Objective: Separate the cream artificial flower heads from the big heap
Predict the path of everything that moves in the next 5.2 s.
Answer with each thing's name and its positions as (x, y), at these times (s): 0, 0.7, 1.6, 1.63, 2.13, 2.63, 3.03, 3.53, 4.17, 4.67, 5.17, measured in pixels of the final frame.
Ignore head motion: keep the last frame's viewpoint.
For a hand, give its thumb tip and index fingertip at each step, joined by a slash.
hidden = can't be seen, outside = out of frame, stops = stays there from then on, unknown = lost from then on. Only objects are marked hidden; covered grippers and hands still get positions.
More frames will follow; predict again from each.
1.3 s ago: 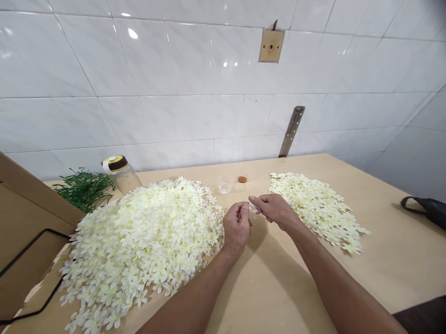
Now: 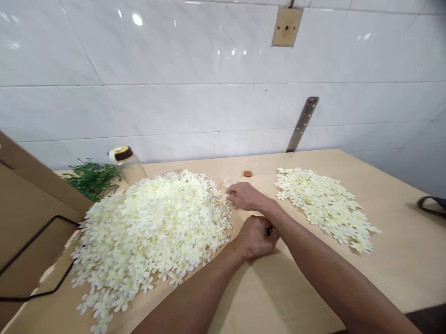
cream artificial flower head: (229, 201) (282, 196) (283, 199) (283, 199) (279, 194) hidden hidden hidden hidden hidden (278, 199)
left hand: (277, 235)/(273, 241) (279, 230)/(279, 234) (275, 225)/(276, 229) stops
right hand: (230, 198)/(232, 199) (283, 199)/(277, 195) (286, 197)/(278, 194) (286, 198)/(278, 195) (282, 198)/(276, 196) (275, 195)/(276, 203) (272, 195)/(272, 204) (282, 192)/(277, 198) (280, 195)/(277, 196) (286, 190)/(286, 206) (275, 196)/(273, 196)

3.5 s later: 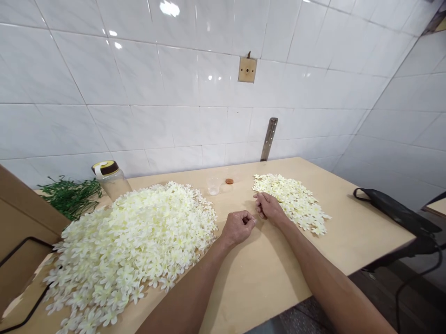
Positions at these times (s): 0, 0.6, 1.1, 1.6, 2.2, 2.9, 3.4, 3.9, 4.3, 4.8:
cream artificial flower head: hidden hidden hidden (255, 200) (252, 203) (248, 207) (242, 203) stops
left hand: (254, 223)/(255, 226) (253, 222)/(254, 225) (254, 222)/(255, 225) (254, 222)/(255, 226) (252, 219)/(254, 223) (245, 204)/(246, 210) (240, 199)/(240, 207) (237, 198)/(237, 207) (241, 204)/(242, 209) (241, 201)/(241, 212)
right hand: (257, 193)/(254, 199) (257, 197)/(255, 198) (260, 191)/(262, 205) (252, 198)/(251, 198) (255, 196)/(256, 206) (248, 213)/(242, 195) (246, 205)/(242, 200) (243, 204)/(238, 198) (244, 204)/(238, 203) (244, 206)/(246, 217)

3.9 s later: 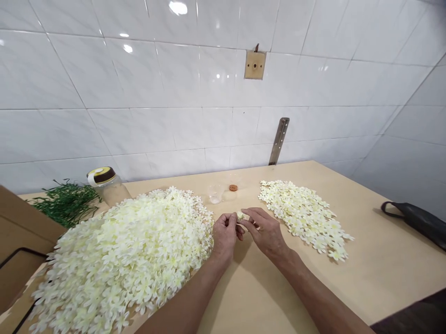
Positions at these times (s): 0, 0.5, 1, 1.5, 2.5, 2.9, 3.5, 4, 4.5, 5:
cream artificial flower head: (242, 216) (244, 217) (241, 217) (244, 219) (245, 222) (257, 216) (255, 215) (253, 214) (248, 219) (255, 215)
right hand: (245, 219)/(240, 211) (246, 219)/(240, 216) (246, 220)/(248, 233) (245, 221)/(239, 216) (248, 216)/(247, 226) (250, 216)/(250, 214) (253, 213)/(254, 225) (250, 216)/(249, 215) (251, 213)/(246, 217) (253, 217)/(252, 215)

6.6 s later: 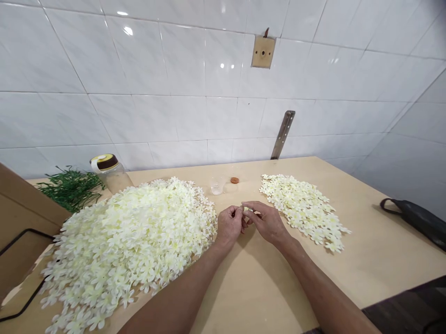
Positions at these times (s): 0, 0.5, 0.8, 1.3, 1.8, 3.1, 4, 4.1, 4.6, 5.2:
cream artificial flower head: (246, 210) (245, 208) (244, 208) (246, 211) (245, 209) (255, 210) (247, 206) stops
right hand: (247, 211)/(241, 206) (249, 207)/(250, 216) (248, 208)/(246, 206) (246, 213)/(246, 213) (248, 211)/(244, 205) (256, 206)/(255, 213) (248, 209)/(246, 204) (247, 212)/(247, 203) (247, 211)/(247, 212) (247, 207)/(243, 207)

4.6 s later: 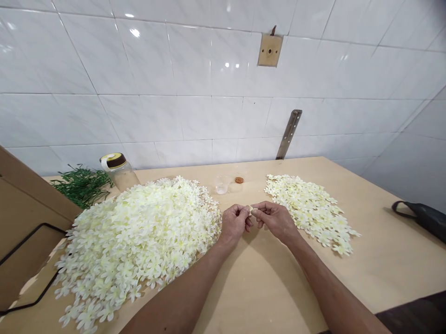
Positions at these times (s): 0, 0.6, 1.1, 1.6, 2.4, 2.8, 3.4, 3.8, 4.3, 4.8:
right hand: (252, 210)/(252, 211) (253, 206)/(248, 207) (264, 203)/(260, 204) (264, 202)/(260, 203) (256, 208)/(254, 214) (258, 209)/(251, 199) (254, 209)/(252, 204) (251, 212)/(251, 206) (253, 211)/(250, 213) (253, 210)/(251, 196)

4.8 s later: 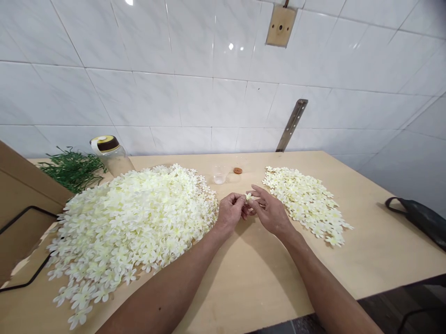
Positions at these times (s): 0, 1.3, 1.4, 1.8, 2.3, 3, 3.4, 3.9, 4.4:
cream artificial flower head: (249, 197) (236, 194) (237, 194) (236, 194) (238, 196) (242, 197) (221, 191) (239, 196) (242, 197)
left hand: (247, 196)/(247, 202) (233, 190)/(233, 199) (233, 190)/(233, 199) (233, 189)/(233, 197) (234, 190)/(235, 197) (242, 196)/(240, 195) (244, 198)/(241, 202) (236, 193)/(238, 195) (239, 192)/(241, 198)
right hand: (251, 200)/(250, 187) (212, 188)/(222, 185) (212, 187)/(222, 185) (228, 166)/(230, 171) (237, 195)/(241, 201) (250, 183)/(253, 192) (222, 185)/(223, 188) (238, 196)/(242, 201) (242, 190)/(248, 202)

